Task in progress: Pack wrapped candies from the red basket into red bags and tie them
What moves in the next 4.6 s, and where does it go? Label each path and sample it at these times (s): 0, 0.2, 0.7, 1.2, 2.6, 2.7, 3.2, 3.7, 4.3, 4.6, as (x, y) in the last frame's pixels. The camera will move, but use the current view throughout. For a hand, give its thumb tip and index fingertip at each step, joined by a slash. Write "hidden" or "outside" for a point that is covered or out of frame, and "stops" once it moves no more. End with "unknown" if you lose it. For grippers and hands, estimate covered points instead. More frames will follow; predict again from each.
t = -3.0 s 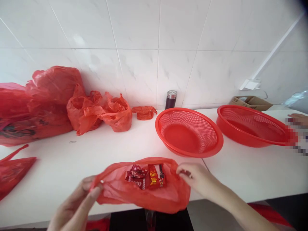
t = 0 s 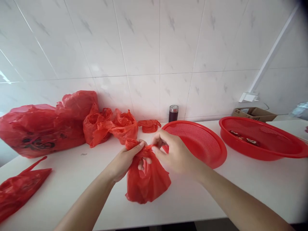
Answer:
red plastic bag: (147, 178) (144, 174) (148, 184) (146, 155) (139, 173) (139, 173) (141, 169) (139, 170) (144, 167) (103, 162)
left hand: (146, 143)/(147, 154) (148, 157)/(148, 161) (136, 154)/(142, 150) (109, 160)/(114, 169) (132, 160)/(135, 164) (133, 158)/(135, 164) (130, 155)/(133, 156) (118, 165)/(125, 165) (144, 160)/(143, 156) (99, 153)/(99, 153)
right hand: (155, 153)/(153, 153) (150, 155)/(143, 153) (144, 153)/(142, 158) (175, 135)/(175, 142) (150, 155)/(150, 157) (150, 155)/(150, 156) (153, 151)/(154, 152) (156, 149)/(155, 151) (158, 147)/(156, 149) (153, 149)/(154, 149)

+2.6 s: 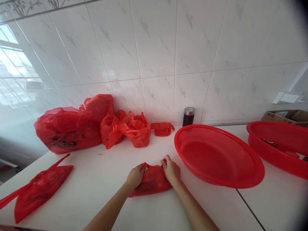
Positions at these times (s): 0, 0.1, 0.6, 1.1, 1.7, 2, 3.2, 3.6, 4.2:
red plastic bag: (152, 180) (152, 179) (154, 176) (155, 177) (161, 176) (118, 171) hidden (43, 187) (38, 190)
tied red bag of candies: (42, 187) (42, 187) (42, 187) (42, 187) (42, 187) (42, 187) (42, 187) (42, 187) (47, 174)
left hand: (145, 165)/(148, 170) (146, 163)/(148, 169) (143, 160)/(146, 161) (132, 169)/(139, 170) (158, 167)/(157, 162) (115, 156)/(114, 156) unknown
right hand: (164, 161)/(164, 163) (164, 161)/(164, 162) (167, 157)/(168, 158) (170, 155)/(170, 157) (173, 153)/(171, 155) (168, 155)/(168, 155) (166, 157)/(167, 157) stops

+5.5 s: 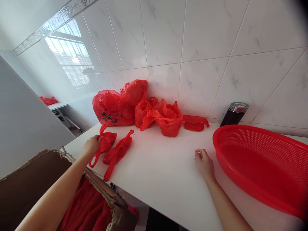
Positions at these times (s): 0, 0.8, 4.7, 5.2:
tied red bag of candies: (106, 141) (112, 140) (112, 145) (112, 145)
left hand: (104, 137)/(101, 139) (111, 144)/(109, 141) unknown

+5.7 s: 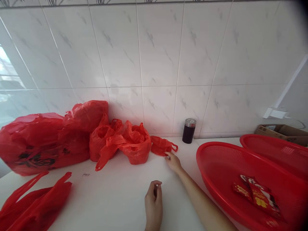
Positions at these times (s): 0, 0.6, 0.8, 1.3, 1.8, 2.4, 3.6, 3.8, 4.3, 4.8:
red plastic bag: (162, 146) (176, 195) (179, 211) (190, 230) (183, 223) outside outside outside outside outside
bunch of wrapped candies and snack packets: (256, 194) (256, 194) (256, 194) (256, 194) (256, 194) (256, 194) (257, 186) (245, 181) outside (178, 229)
left hand: (160, 185)/(161, 185) (165, 202)/(170, 199) (159, 208)/(161, 207) (140, 219)/(137, 216) (169, 216)/(171, 205) outside/(144, 214) unknown
right hand: (166, 157)/(164, 153) (185, 212)/(182, 194) (194, 206)/(194, 209) (229, 186)/(224, 188) (193, 222)/(181, 206) outside/(198, 229) (241, 178)/(238, 172) (228, 170)/(223, 163) outside outside/(169, 207)

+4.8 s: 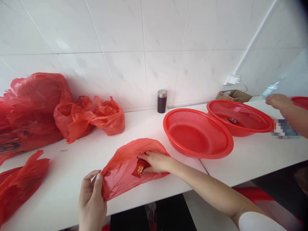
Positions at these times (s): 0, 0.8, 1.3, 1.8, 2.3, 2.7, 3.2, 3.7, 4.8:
red plastic bag: (132, 167) (134, 168) (131, 167) (132, 169) (124, 177) (116, 175) (129, 172) (117, 162) (120, 170)
red plastic basket: (198, 133) (196, 134) (198, 137) (198, 136) (201, 142) stops
left hand: (105, 173)/(103, 173) (106, 180)/(102, 172) (108, 180)/(100, 176) (103, 186)/(103, 184) (90, 192)/(96, 189) (62, 171)/(71, 166) (58, 147)/(64, 157) (132, 132)/(133, 127) (110, 135)/(119, 130)
right hand: (142, 174)/(135, 157) (190, 157)/(187, 154) (189, 161)/(184, 156) (192, 149)/(195, 151) (153, 184)/(147, 173) (161, 125)/(148, 128) (167, 105)/(159, 106) (119, 111)/(107, 112) (116, 130)/(117, 136)

